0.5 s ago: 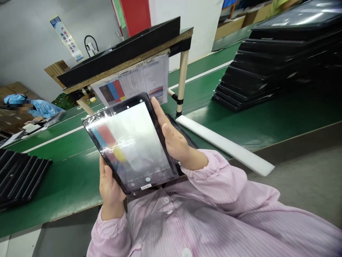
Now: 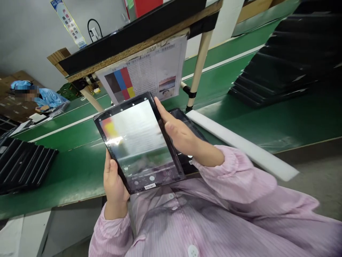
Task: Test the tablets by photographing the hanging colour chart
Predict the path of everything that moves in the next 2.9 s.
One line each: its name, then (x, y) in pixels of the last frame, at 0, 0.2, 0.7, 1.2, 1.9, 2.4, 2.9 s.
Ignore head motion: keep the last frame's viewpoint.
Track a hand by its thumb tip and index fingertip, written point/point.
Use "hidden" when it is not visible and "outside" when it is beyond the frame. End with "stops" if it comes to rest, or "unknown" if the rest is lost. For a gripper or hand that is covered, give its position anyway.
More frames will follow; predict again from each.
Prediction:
black tablet with white label: (139, 145) (134, 149) (132, 152) (130, 153) stops
black tablet with white label: (184, 128) (184, 128) (184, 128) (180, 138) (175, 141) (177, 142) (179, 140)
left hand: (111, 157)/(107, 146) (108, 153)/(106, 143) (118, 150)/(112, 141) (183, 167)/(166, 147) (185, 168)/(168, 147) (183, 167)/(165, 147) (178, 167)/(165, 148)
right hand: (165, 124)/(155, 96) (175, 111)/(172, 94) (194, 128)/(191, 123) unknown

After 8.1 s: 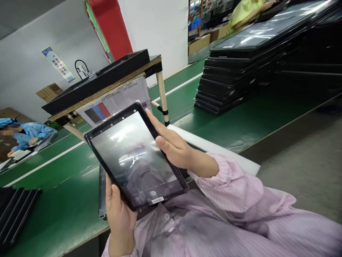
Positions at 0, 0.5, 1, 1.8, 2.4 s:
black tablet with white label: (136, 157) (160, 156) (155, 154) stops
left hand: (113, 182)/(107, 171) (146, 170)/(136, 159) (110, 182)/(111, 171) (118, 179)/(120, 171) (146, 183)/(141, 163)
right hand: (155, 138)/(142, 111) (168, 123)/(160, 122) (156, 155)/(150, 154) (168, 150)/(164, 153) (174, 140)/(169, 137)

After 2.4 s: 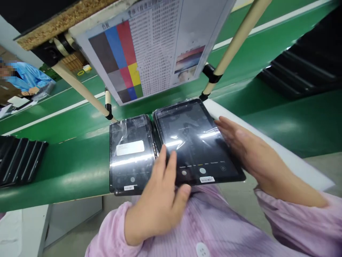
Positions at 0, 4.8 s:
left hand: (178, 179)/(170, 149) (137, 179)/(140, 166)

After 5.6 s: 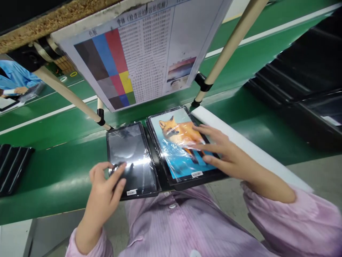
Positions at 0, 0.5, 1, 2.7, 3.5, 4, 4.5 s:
long white foam strip: (251, 148) (243, 147) (217, 136) (296, 141) (252, 132) (232, 129) (247, 146)
left hand: (120, 177)/(124, 165) (125, 208)/(132, 196) (131, 203)/(134, 190) (200, 179)/(201, 168) (175, 190)/(175, 180) (142, 195)/(144, 182) (116, 191)/(98, 168)
right hand: (199, 154)/(187, 146) (238, 148)/(239, 135) (226, 143)/(212, 135) (296, 138)/(278, 133) unknown

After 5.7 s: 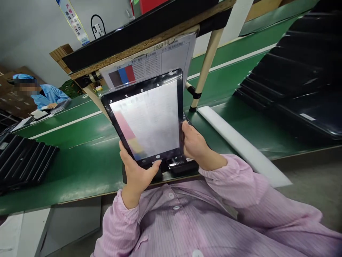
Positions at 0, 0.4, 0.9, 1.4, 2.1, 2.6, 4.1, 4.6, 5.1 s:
black tablet with white label: (147, 121) (147, 122) (146, 123) (149, 140) (139, 151) stops
black tablet in wrinkled film: (179, 161) (179, 161) (179, 161) (179, 161) (179, 161) (188, 134) (150, 124) (149, 130) (172, 141)
left hand: (159, 159)/(119, 140) (161, 157)/(121, 141) (140, 160)/(120, 142) (127, 159)/(122, 148) (134, 156)/(126, 146) (178, 152)/(165, 139) (161, 156)/(123, 146) (137, 161)/(122, 147) (139, 155)/(133, 142)
right hand: (180, 118)/(162, 118) (182, 120)/(163, 121) (183, 123)/(162, 120) (176, 125)/(170, 91) (199, 129)/(199, 123) (198, 122)/(194, 117) (183, 124)/(163, 129) unknown

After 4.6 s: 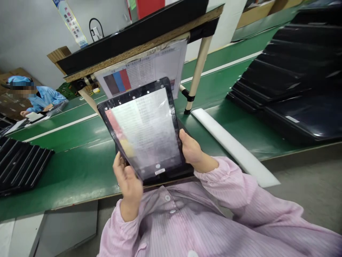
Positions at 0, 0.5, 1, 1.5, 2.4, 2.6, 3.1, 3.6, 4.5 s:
black tablet in wrinkled film: (143, 132) (165, 143) (180, 144) (177, 143) (177, 143) (177, 143) (182, 143) (136, 154) (256, 150)
left hand: (130, 163)/(116, 149) (133, 157)/(128, 144) (160, 151)/(153, 142) (128, 155)/(130, 150) (140, 157)/(142, 151) (144, 158)/(144, 151) (175, 157)/(163, 141) (119, 165)/(114, 155) (211, 129)/(208, 121)

